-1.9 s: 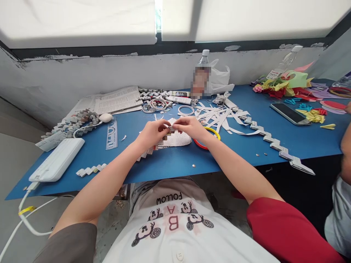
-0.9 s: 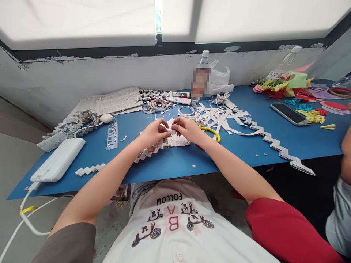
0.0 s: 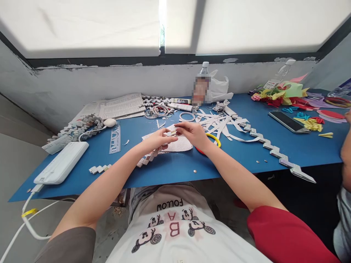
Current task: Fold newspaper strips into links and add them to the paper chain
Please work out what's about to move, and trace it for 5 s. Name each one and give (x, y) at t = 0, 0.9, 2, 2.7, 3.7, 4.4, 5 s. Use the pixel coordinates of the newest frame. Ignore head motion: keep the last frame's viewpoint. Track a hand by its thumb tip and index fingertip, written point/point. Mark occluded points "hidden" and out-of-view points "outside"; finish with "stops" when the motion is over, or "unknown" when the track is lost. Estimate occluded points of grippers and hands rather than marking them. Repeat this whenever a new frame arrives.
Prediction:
zigzag newspaper chain: (144, 161) (141, 161) (139, 161) (138, 149) (141, 135) (143, 125) (142, 133)
left hand: (178, 139)/(174, 134) (177, 133)/(175, 139) (176, 142)/(168, 147) (167, 144)/(169, 143) (151, 127)/(151, 137) (134, 130)/(128, 130) (124, 132)/(124, 127)
right hand: (177, 129)/(173, 128) (174, 131)/(175, 130) (174, 137)/(174, 141) (177, 129)/(180, 134) (183, 124)/(183, 121) (188, 122)/(188, 118) (186, 126)/(185, 123)

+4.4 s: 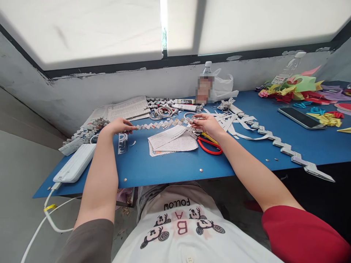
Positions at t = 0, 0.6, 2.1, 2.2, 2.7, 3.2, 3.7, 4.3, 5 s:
zigzag newspaper chain: (149, 126) (148, 134) (135, 130) stops
newspaper strip: (168, 137) (168, 137) (168, 137) (168, 137) (169, 134) (176, 138) (176, 138) (175, 139) (173, 140)
left hand: (140, 131)/(135, 131) (131, 134)/(131, 129) (103, 121)/(104, 120) (113, 116)/(115, 115) (163, 132)/(166, 129) (169, 140)/(170, 142) (159, 144)/(166, 145) (165, 142)/(163, 144) (161, 145)/(161, 146)
right hand: (192, 121)/(193, 118) (191, 126)/(190, 123) (171, 126)/(169, 124) (174, 130)/(171, 127) (174, 130)/(173, 129) (184, 138)/(183, 139) (189, 142)/(189, 145) (187, 140)/(186, 142) (185, 142)/(185, 144)

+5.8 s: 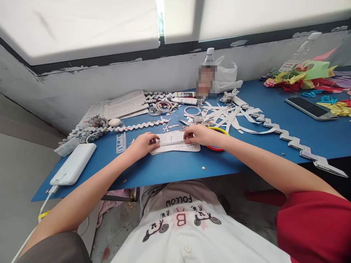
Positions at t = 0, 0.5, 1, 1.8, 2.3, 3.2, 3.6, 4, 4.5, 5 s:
newspaper strip: (172, 142) (171, 141) (179, 143) (167, 145) (171, 145) (174, 145) (174, 146) stops
left hand: (159, 145)/(159, 142) (154, 147)/(157, 146) (179, 143)/(177, 148) (170, 143)/(161, 150) (160, 143)/(163, 146) (161, 145)/(164, 145) (158, 147)/(162, 148) (163, 147)/(163, 146) (161, 155)/(165, 150) (173, 167)/(164, 149)
right hand: (186, 142)/(185, 142) (190, 139)/(187, 141) (172, 119)/(169, 117) (175, 135)/(174, 135) (181, 141)/(180, 144) (187, 140)/(185, 143) (189, 142)/(188, 147) (184, 144)/(183, 142) (188, 152)/(183, 152) (185, 163)/(180, 147)

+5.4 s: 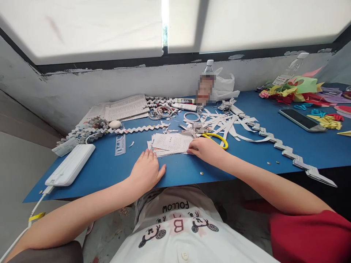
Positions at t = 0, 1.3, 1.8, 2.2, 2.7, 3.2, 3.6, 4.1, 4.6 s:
newspaper strip: (173, 153) (155, 135) (156, 136) (159, 132) (174, 142) (168, 140) (167, 142) (166, 151) (167, 153)
left hand: (164, 164)/(156, 154) (174, 134)/(169, 143) (174, 152)/(163, 158) (167, 148)/(171, 151) (171, 145)/(171, 153) (174, 139)/(173, 143) (176, 142)/(172, 145) (175, 151)/(170, 156) (176, 149)/(171, 160)
right hand: (188, 150)/(189, 152) (168, 140)/(172, 144) (177, 143)/(180, 148) (177, 132)/(175, 120) (174, 146)/(172, 148) (171, 136)/(173, 138) (171, 132)/(175, 142) (176, 146)/(173, 149) (174, 154)/(177, 155)

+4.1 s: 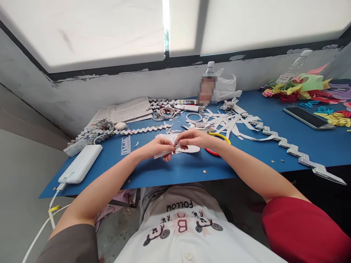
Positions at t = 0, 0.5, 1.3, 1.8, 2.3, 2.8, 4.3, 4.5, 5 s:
newspaper strip: (169, 150) (171, 152) (168, 127) (176, 132) (176, 140) (175, 136) (176, 138) (176, 136) (176, 135)
left hand: (178, 150)/(173, 155) (179, 148)/(174, 158) (170, 135)/(173, 133) (175, 137)/(168, 146) (175, 139)/(171, 150) (174, 141)/(175, 140) (171, 142)/(176, 137) (171, 142)/(178, 137) (171, 142)/(178, 136)
right hand: (179, 145)/(176, 148) (177, 152)/(180, 154) (176, 133)/(178, 136) (178, 130)/(173, 131) (184, 137)/(182, 140) (176, 139)/(177, 135) (175, 143)/(181, 142) (176, 142)/(181, 141) (177, 138)/(178, 139)

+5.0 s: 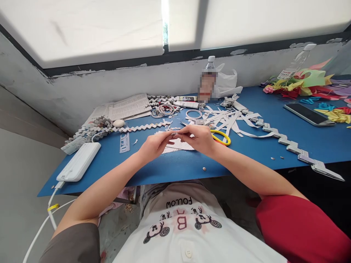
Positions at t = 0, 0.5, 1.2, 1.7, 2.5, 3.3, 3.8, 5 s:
newspaper strip: (175, 132) (173, 133) (173, 134) (175, 138) (176, 142) (171, 134) (171, 139) (165, 124)
newspaper strip: (175, 142) (175, 142) (175, 142) (175, 142) (175, 142) (175, 142) hidden (168, 139)
left hand: (170, 139)/(177, 133) (170, 136)/(175, 132) (174, 135)/(180, 130) (176, 139)/(177, 126) (177, 141)/(178, 144) (170, 135)/(168, 143) (176, 135)/(176, 144) (165, 125)/(166, 124)
right hand: (177, 135)/(177, 136) (174, 138)/(173, 136) (173, 140)/(176, 138) (173, 141)/(171, 140) (174, 141)/(176, 144) (170, 137)/(172, 139) (172, 141)/(171, 141) (174, 140)/(177, 140)

